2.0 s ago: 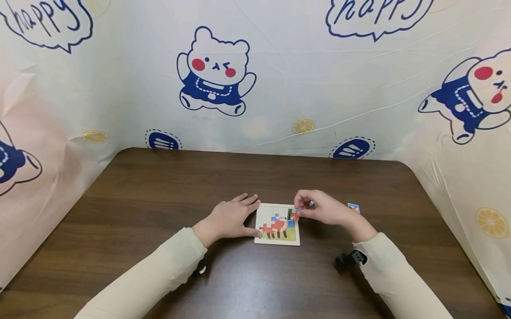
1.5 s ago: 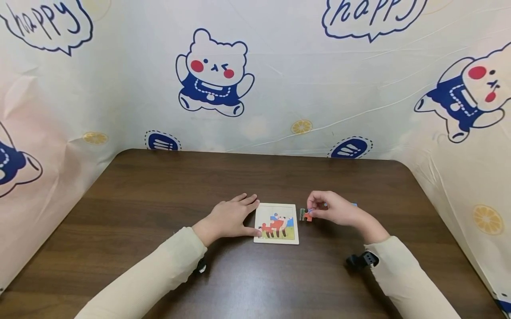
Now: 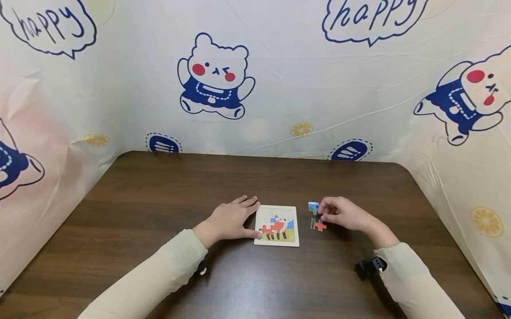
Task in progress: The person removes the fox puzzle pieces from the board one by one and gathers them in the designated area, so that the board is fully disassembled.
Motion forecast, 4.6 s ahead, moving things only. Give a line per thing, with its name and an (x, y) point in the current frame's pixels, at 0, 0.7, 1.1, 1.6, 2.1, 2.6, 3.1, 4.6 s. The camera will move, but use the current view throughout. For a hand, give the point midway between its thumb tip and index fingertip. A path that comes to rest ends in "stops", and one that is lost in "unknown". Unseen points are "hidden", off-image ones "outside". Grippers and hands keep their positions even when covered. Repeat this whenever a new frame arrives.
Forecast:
red and blue fox body puzzle piece: (278, 225) (278, 225) (278, 225) (278, 225) (278, 224) (278, 224) (277, 222) (303, 218)
right hand: (314, 217) (282, 216) (272, 220) (272, 221) (271, 220) (271, 218) (269, 217) (297, 212)

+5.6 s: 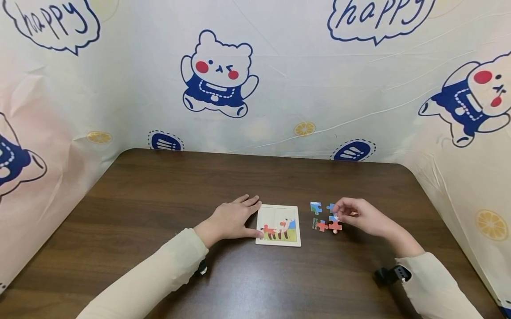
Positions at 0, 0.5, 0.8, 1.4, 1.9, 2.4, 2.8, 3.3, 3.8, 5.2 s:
right hand: (329, 217) (334, 219) (334, 219) (332, 216) (311, 212) (288, 215) (281, 220) (279, 224) (279, 224) (282, 221)

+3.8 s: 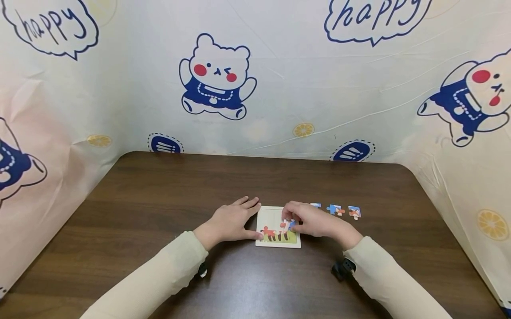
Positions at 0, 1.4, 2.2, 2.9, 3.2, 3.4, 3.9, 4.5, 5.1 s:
white and blue fox chest puzzle piece: (289, 225) (292, 224) (310, 221) (341, 221) (353, 220) (359, 221) (363, 227) (362, 231) (363, 234)
right hand: (279, 226) (282, 223) (300, 220) (332, 220) (344, 218) (349, 219) (354, 225) (355, 227) (352, 221)

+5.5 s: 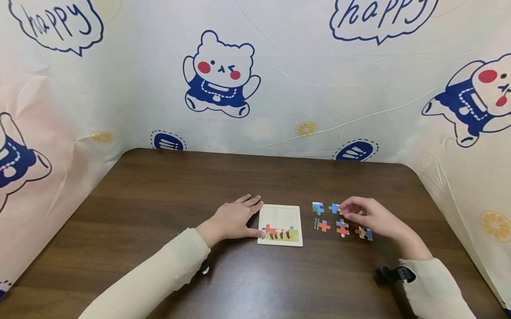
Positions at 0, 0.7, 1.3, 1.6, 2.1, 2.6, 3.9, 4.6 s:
red and green fox tail corner puzzle piece: (269, 233) (269, 233) (269, 233) (269, 233) (269, 233) (269, 231) (270, 231) (287, 225)
right hand: (335, 214) (284, 214) (265, 226) (264, 230) (264, 231) (264, 229) (262, 226) (280, 220)

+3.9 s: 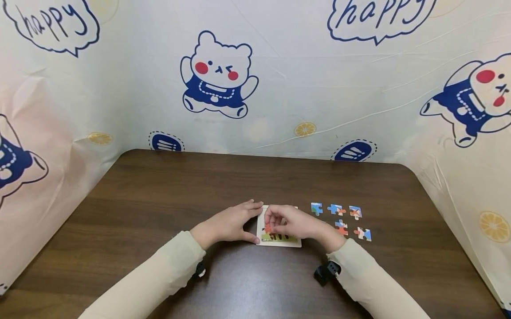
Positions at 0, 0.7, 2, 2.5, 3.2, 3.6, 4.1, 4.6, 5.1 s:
red and green fox tail corner puzzle piece: (268, 232) (286, 226) (321, 241) (325, 245) stops
right hand: (260, 227) (279, 221) (316, 237) (319, 240) (321, 238) (309, 234) (280, 229) (269, 234) (271, 234)

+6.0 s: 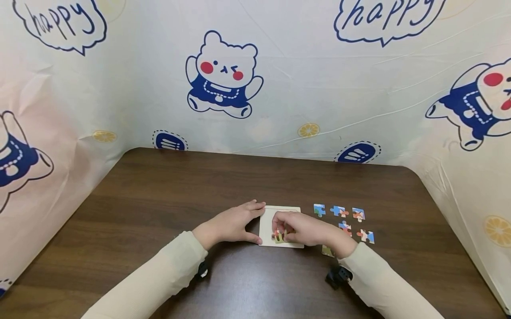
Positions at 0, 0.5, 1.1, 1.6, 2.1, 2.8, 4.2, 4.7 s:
green puzzle piece with fox legs: (280, 236) (280, 236) (290, 233) (306, 233) (328, 236) (350, 248) (352, 254) (352, 254)
right hand: (272, 235) (270, 234) (279, 230) (296, 230) (318, 234) (340, 244) (333, 240) (306, 235)

